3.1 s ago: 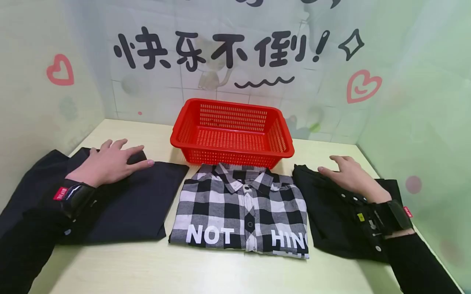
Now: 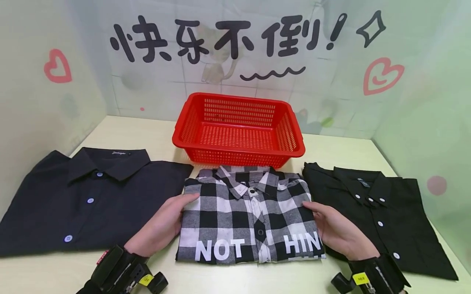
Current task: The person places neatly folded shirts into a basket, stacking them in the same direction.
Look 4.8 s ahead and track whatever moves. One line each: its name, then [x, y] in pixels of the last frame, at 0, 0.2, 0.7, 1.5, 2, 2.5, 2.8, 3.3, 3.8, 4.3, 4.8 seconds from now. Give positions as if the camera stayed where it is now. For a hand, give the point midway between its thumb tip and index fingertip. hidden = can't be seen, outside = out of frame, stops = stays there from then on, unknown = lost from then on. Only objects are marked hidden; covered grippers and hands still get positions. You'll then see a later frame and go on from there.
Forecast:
black and white plaid shirt: [250, 216] [252, 216] [251, 222] [249, 223] [249, 222] [250, 221] [252, 216] [255, 207] [261, 184] [259, 154] [254, 134]
left hand: [202, 193] [205, 193] [206, 195] [207, 203] [206, 202] [204, 203] [204, 201] [203, 193] [207, 174] [207, 145] [203, 125]
right hand: [296, 200] [294, 200] [288, 204] [286, 209] [290, 213] [289, 210] [291, 209] [296, 204] [304, 184] [301, 155] [293, 134]

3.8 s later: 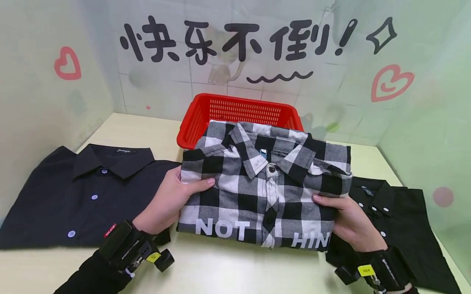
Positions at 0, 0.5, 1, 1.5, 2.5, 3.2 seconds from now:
black and white plaid shirt: [263, 186] [263, 156] [259, 136] [252, 131] [248, 126] [246, 133]
left hand: [210, 174] [211, 146] [209, 125] [208, 116] [213, 110] [214, 109]
right hand: [307, 188] [306, 159] [298, 138] [288, 131] [279, 128] [278, 127]

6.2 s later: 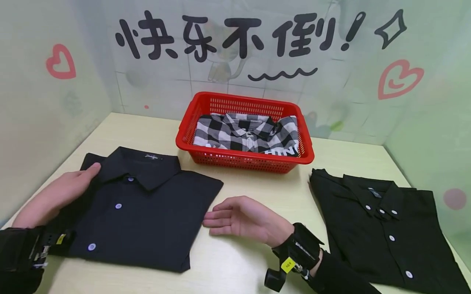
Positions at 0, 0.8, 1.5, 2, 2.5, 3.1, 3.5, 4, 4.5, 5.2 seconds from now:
navy shirt with blue buttons: [125, 212] [146, 219] [164, 222] [189, 224] [215, 228] stops
right hand: [212, 205] [207, 204] [219, 204] [245, 205] [268, 209] [267, 213] [264, 217] [266, 220] [269, 217] [271, 219]

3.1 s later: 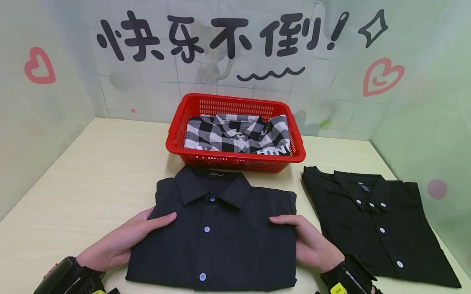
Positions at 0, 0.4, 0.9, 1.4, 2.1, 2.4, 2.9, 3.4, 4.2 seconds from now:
navy shirt with blue buttons: [212, 232] [212, 232] [212, 231] [213, 232] [214, 230] [215, 230] [214, 227] [214, 222] [216, 215]
left hand: [176, 209] [175, 209] [173, 207] [172, 210] [170, 202] [170, 204] [169, 204] [162, 198] [165, 196]
right hand: [262, 213] [260, 217] [261, 220] [264, 218] [267, 219] [267, 222] [268, 220] [268, 217] [270, 211]

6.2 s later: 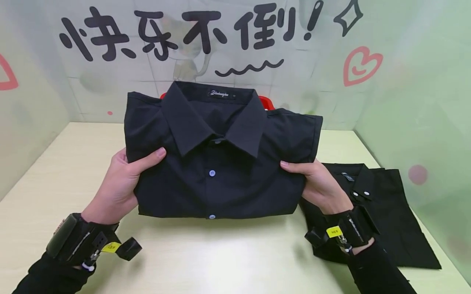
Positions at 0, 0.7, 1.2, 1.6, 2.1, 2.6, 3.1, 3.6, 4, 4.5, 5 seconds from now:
navy shirt with blue buttons: [219, 160] [220, 163] [221, 163] [219, 150] [219, 133] [217, 122] [209, 123] [210, 129] stops
left hand: [162, 147] [165, 148] [168, 148] [169, 128] [174, 110] [172, 102] [163, 104] [162, 102] [148, 86] [155, 89] [213, 132]
right hand: [272, 160] [274, 160] [273, 157] [269, 143] [265, 125] [260, 114] [250, 113] [251, 117] [260, 114] [269, 119] [282, 133]

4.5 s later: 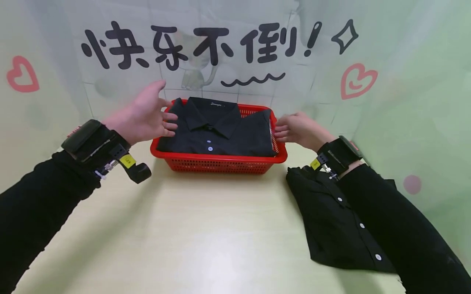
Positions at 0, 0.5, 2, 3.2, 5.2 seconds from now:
black shirt with white buttons: [349, 222] [349, 222] [349, 222] [324, 222] [330, 222]
left hand: [169, 95] [222, 133] [278, 190] [278, 193] [291, 194]
right hand: [271, 125] [284, 137] [307, 190] [296, 190] [356, 202]

